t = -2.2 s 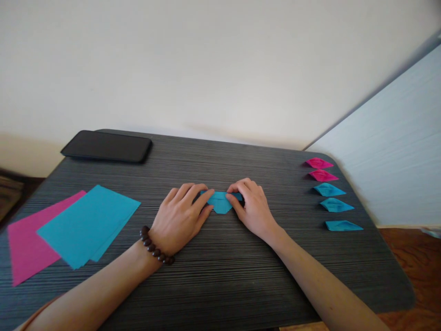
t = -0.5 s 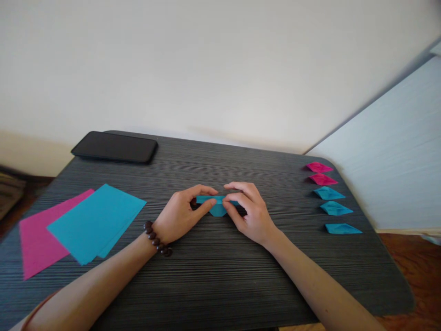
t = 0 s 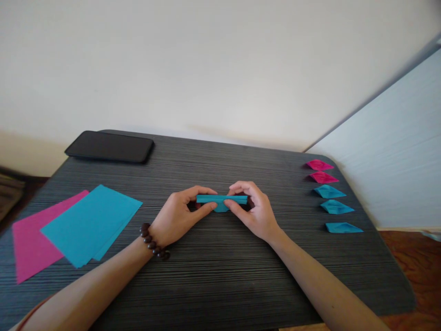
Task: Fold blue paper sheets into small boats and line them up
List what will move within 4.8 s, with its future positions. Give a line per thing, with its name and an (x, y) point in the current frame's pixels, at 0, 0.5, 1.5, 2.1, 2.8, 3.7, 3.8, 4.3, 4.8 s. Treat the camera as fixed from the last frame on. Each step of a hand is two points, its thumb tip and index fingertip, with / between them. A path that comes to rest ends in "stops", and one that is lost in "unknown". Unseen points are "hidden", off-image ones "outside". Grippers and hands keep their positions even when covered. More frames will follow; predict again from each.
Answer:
partly folded blue paper boat: (221, 201) (220, 207) (216, 208) (216, 211) (217, 206) (216, 197) stops
left hand: (216, 204)/(216, 196) (216, 205)/(216, 206) (199, 208)/(213, 201) (211, 206)/(214, 203) (201, 210)/(214, 194) (204, 207)/(213, 205) (204, 207)/(213, 203) (200, 207)/(208, 203) (201, 205)/(206, 201)
right hand: (229, 203)/(231, 189) (226, 206)/(226, 197) (239, 204)/(226, 196) (228, 206)/(221, 202) (233, 202)/(227, 196) (232, 205)/(225, 204) (232, 206)/(226, 205) (231, 205)/(226, 202) (231, 201)/(224, 198)

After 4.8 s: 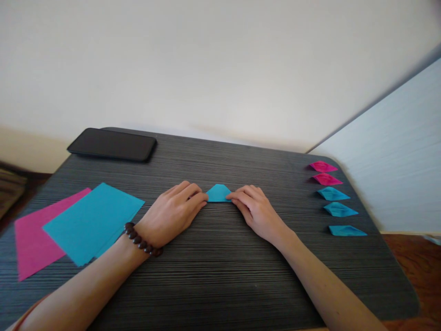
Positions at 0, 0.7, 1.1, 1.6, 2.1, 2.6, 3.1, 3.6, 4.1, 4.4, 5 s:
left hand: (204, 205)/(208, 201) (208, 201)/(207, 203) (208, 200)/(209, 197) (207, 199)/(208, 196) (207, 199)/(210, 197) (207, 199)/(210, 196) (207, 199)/(211, 196) (208, 199)/(211, 196) (216, 199)/(214, 198) (208, 200)/(214, 197) (195, 200)/(214, 196)
right hand: (235, 201)/(227, 199) (230, 200)/(227, 201) (230, 199)/(224, 192) (232, 198)/(224, 191) (229, 197)/(226, 189) (223, 200)/(225, 183) (237, 200)/(230, 183) (242, 193)/(234, 180) (226, 199)/(221, 191) stops

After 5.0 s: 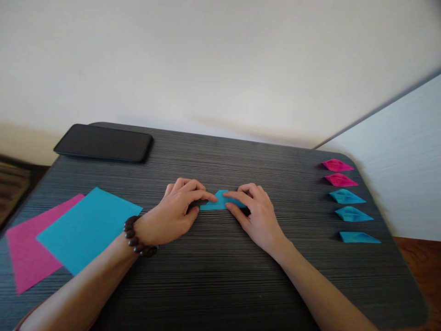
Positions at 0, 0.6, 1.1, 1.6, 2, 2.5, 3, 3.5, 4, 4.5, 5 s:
left hand: (196, 206)/(217, 201) (211, 206)/(216, 200) (205, 206)/(217, 200) (198, 205)/(217, 201) (213, 206)/(215, 201) (206, 205)/(215, 200) (194, 206)/(217, 201) (219, 203)/(219, 184) (218, 201)/(219, 194) (214, 198)/(217, 198) (215, 204)/(223, 200)
right hand: (230, 204)/(225, 195) (245, 202)/(231, 191) (232, 207)/(230, 187) (251, 206)/(234, 183) (240, 208)/(230, 185) (243, 205)/(230, 183) (254, 204)/(236, 185) (235, 205)/(230, 189) (236, 204)/(235, 204) (233, 208)/(232, 208) (232, 207)/(224, 203)

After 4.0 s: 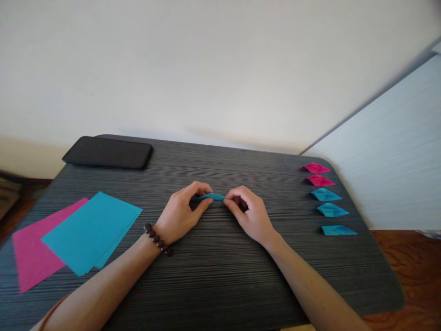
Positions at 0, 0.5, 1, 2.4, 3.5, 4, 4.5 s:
partly folded blue paper boat: (216, 198) (213, 201) (213, 201) (209, 203) (209, 208) stops
left hand: (212, 200)/(212, 194) (208, 198)/(211, 198) (209, 203)/(216, 199) (214, 206)/(220, 198) (212, 210)/(221, 203) (212, 209)/(217, 205) (214, 210)/(218, 206)
right hand: (227, 202)/(227, 202) (225, 205)/(224, 206) (224, 205)/(217, 201) (232, 202)/(228, 194) (229, 204)/(223, 204) stops

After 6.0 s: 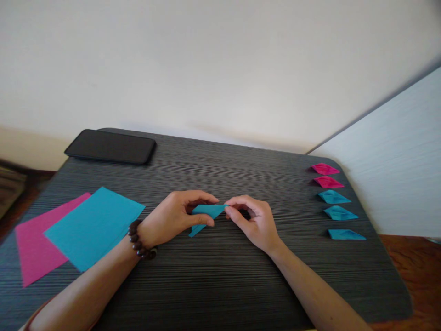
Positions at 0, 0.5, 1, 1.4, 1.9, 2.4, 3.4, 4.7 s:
partly folded blue paper boat: (207, 212) (213, 205) (214, 207) (213, 205) (211, 208) (213, 202) (211, 209) (195, 222)
left hand: (215, 222)/(219, 203) (212, 219)/(216, 204) (214, 224)/(211, 219) (209, 215)/(213, 207) (216, 220)/(220, 203) (213, 211)/(215, 200) (214, 219)/(217, 211) (218, 217)/(217, 227)
right hand: (228, 212)/(225, 208) (233, 202)/(232, 200) (236, 202)/(236, 198) (234, 205)/(236, 200) (230, 209)/(233, 202) (233, 206)/(236, 200) (231, 209)/(231, 201) (226, 224)/(218, 224)

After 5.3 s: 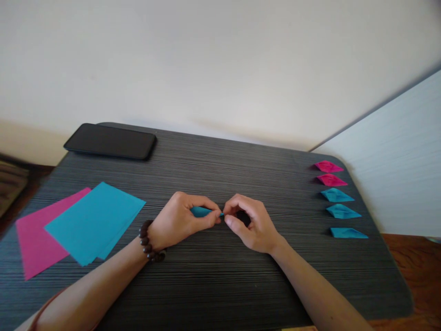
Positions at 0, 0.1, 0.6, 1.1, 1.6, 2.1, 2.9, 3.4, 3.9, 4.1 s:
partly folded blue paper boat: (202, 213) (202, 214) (202, 215) (202, 214) (215, 196) (232, 203) (234, 207) stops
left hand: (220, 215)/(222, 218) (219, 215)/(222, 217) (217, 216)/(222, 218) (218, 215)/(222, 216) (215, 205)/(213, 204) (218, 204)/(213, 201) (212, 202)/(215, 203) (212, 203)/(217, 202) (213, 201)/(215, 202) (214, 201)/(212, 197)
right hand: (228, 219)/(227, 219) (226, 219)/(228, 221) (227, 220)/(227, 221) (227, 218)/(226, 221) (242, 203)/(241, 205) (235, 208)/(233, 203) (231, 211)/(223, 206) stops

